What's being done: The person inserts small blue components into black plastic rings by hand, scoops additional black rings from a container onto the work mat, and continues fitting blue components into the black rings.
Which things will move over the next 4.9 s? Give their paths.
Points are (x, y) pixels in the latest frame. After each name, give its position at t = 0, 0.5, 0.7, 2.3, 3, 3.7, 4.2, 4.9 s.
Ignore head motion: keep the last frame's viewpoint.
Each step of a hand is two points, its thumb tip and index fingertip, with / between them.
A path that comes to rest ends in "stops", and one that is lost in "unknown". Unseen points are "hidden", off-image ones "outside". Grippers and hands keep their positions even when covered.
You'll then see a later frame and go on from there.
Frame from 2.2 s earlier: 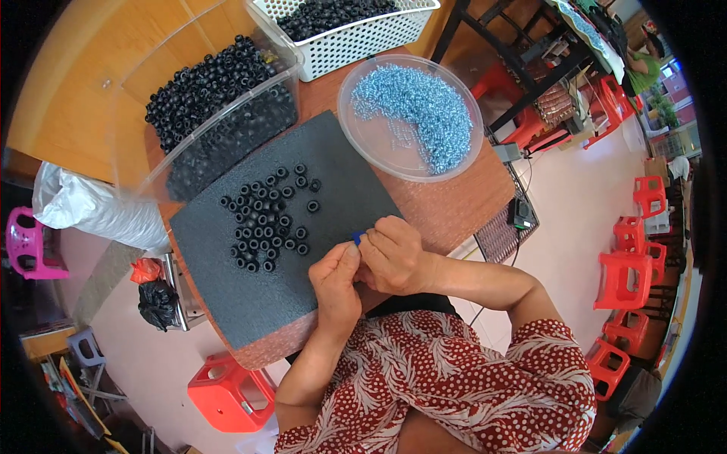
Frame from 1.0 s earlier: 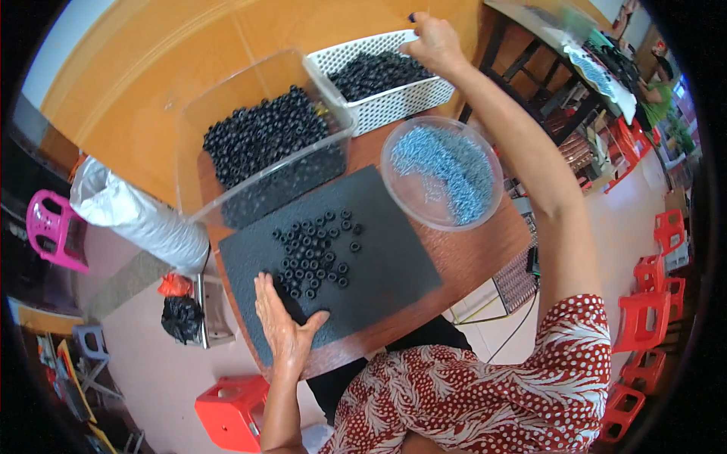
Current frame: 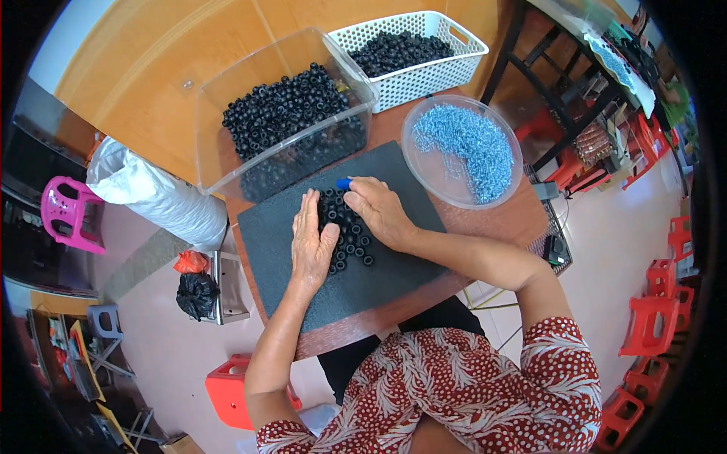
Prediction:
pile of black rings: (344, 227) (344, 229) (346, 231) (350, 245) stops
left hand: (336, 224)/(313, 193) (316, 208)/(310, 182) (316, 207)/(317, 184) (406, 324)/(425, 296) (301, 318)/(312, 290) (253, 260)/(251, 235) (220, 249)/(217, 231) (234, 282)/(228, 272)
right hand: (349, 199)/(346, 184) (350, 173)/(345, 171) (347, 182)/(343, 187) outside outside outside outside (365, 252)/(369, 235)

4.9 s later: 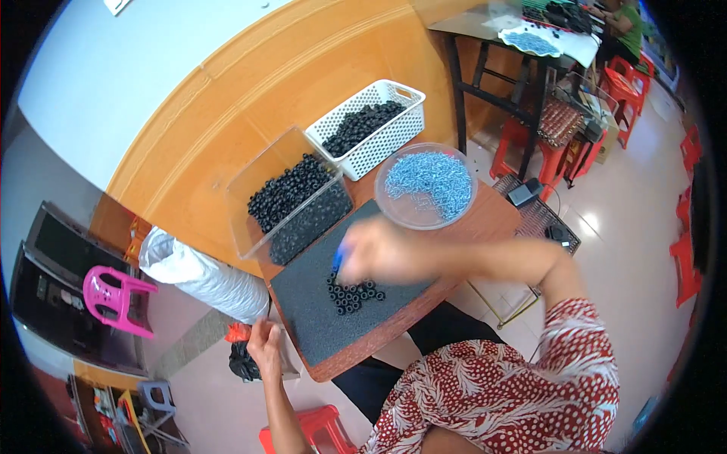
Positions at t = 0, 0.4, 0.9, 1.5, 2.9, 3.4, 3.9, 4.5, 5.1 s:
double handful of black rings: hidden hidden hidden hidden hidden hidden hidden (293, 208) (288, 192)
left hand: (273, 325)/(268, 320) (238, 247)/(235, 259) (251, 249)/(251, 242) (256, 265)/(248, 253) (247, 256)/(247, 247) (260, 217)/(255, 214) (282, 191)/(286, 205) (275, 188)/(292, 194) (268, 172)/(282, 176)
right hand: (349, 274)/(352, 264) (343, 148)/(362, 146) (343, 165)/(345, 162) (345, 174)/(355, 173) (338, 161)/(347, 159) (297, 175)/(306, 167) (284, 199)/(305, 192) (277, 190)/(298, 191) (272, 173)/(278, 179)

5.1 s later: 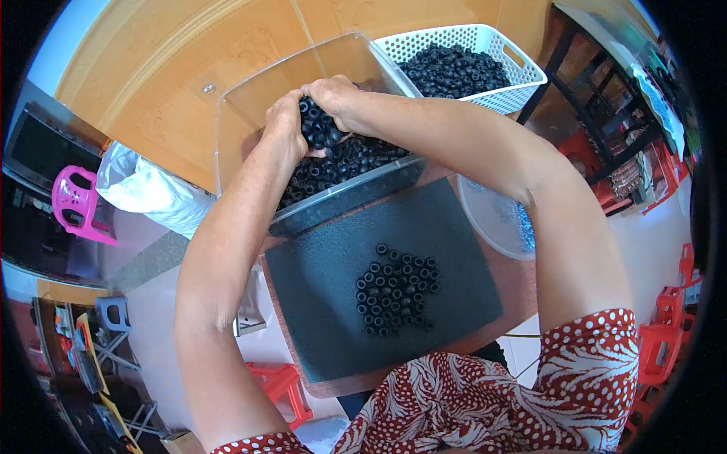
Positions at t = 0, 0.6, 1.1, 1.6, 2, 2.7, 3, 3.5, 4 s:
double handful of black rings: (318, 123) (319, 130) (325, 121) (319, 102) (363, 92) (434, 197) (430, 207) (417, 200) (419, 214)
left hand: (296, 87)/(314, 98) (312, 92)/(333, 107) (311, 81)/(317, 91) (304, 64)/(313, 67) (351, 40)/(349, 53) (430, 165)/(424, 171) (422, 177)/(425, 176) (406, 178)/(407, 170) (409, 183)/(411, 180)
right hand: (303, 89)/(308, 101) (306, 98)/(311, 108) (325, 88)/(325, 97) (324, 70)/(324, 80) (372, 52)/(369, 69) (438, 166)/(431, 173) (435, 174)/(432, 184) (419, 174)/(419, 174) (424, 184)/(423, 185)

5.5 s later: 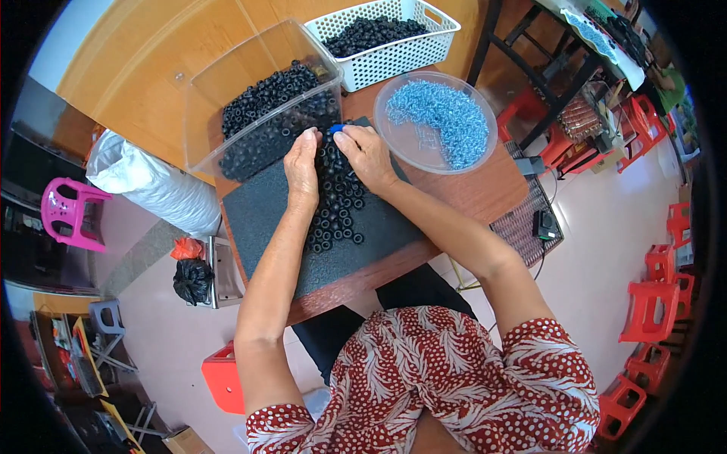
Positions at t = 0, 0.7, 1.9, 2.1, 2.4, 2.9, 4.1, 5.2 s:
pile of black rings: (335, 210) (327, 199) (345, 173) stops
left hand: (307, 131)/(318, 131) (287, 174)/(287, 161) (362, 230)/(338, 212) (354, 223)/(338, 216) (348, 220)/(343, 221) (347, 237)/(344, 228) (345, 235)/(339, 231) (330, 221)/(326, 216)
right hand: (338, 135)/(339, 139) (344, 149)/(343, 140) (382, 175)/(369, 165) (376, 168)/(363, 162) (377, 171)/(366, 164) (373, 199)/(364, 194) (367, 209)/(371, 204) (365, 216)/(371, 210)

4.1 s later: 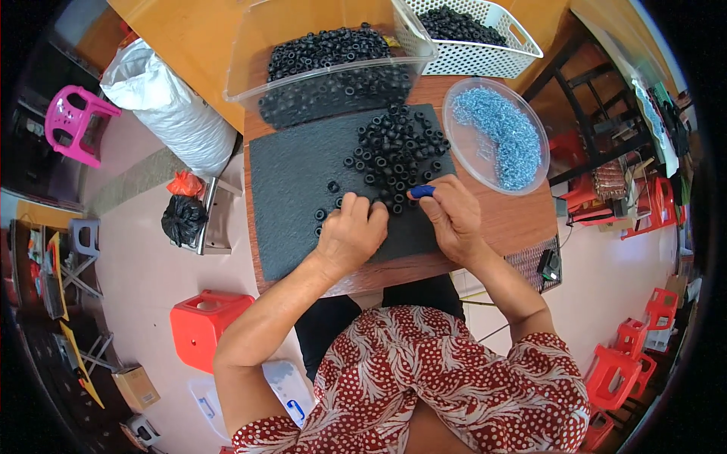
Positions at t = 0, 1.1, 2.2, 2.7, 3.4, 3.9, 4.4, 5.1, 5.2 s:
handful of black rings: (349, 211) (352, 202) (251, 228) (247, 417) hidden hidden hidden hidden hidden
left hand: (379, 217)/(376, 211) (368, 198)/(366, 192) (251, 187)/(260, 198) (232, 407)/(241, 409) (195, 358)/(183, 356) (370, 249)/(329, 174) (387, 218)/(360, 154) (383, 209)/(372, 177) (378, 210)/(369, 180)
right hand: (421, 200)/(426, 195) (415, 205)/(423, 201) (401, 230)/(399, 220) (411, 205)/(409, 196) (402, 224)/(403, 212) (384, 227)/(382, 215) (429, 217)/(434, 206) (432, 210)/(436, 201) unknown

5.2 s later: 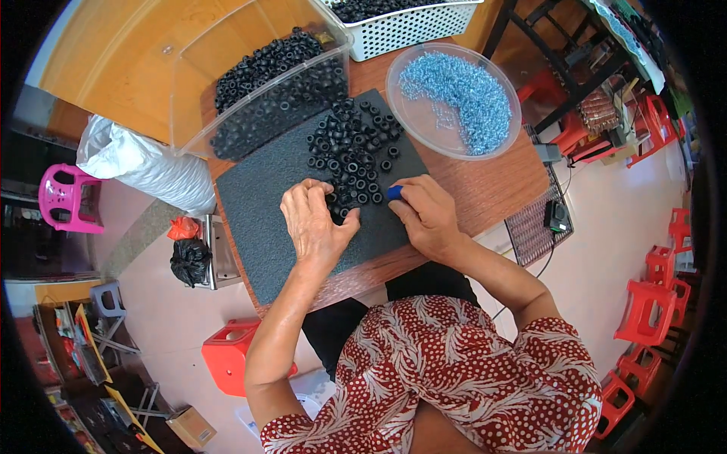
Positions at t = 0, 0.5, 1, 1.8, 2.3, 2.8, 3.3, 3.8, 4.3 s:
handful of black rings: (336, 207) (334, 203) (332, 218) (317, 222) (320, 220) (324, 221) (323, 226) (322, 176) (219, 306)
left hand: (351, 213)/(330, 188) (357, 211)/(333, 181) (358, 236)/(338, 202) (342, 230)/(337, 210) (339, 224)/(336, 211) (341, 225)/(338, 217) (342, 220)/(339, 222) (331, 177)/(326, 175) (204, 268)/(208, 280)

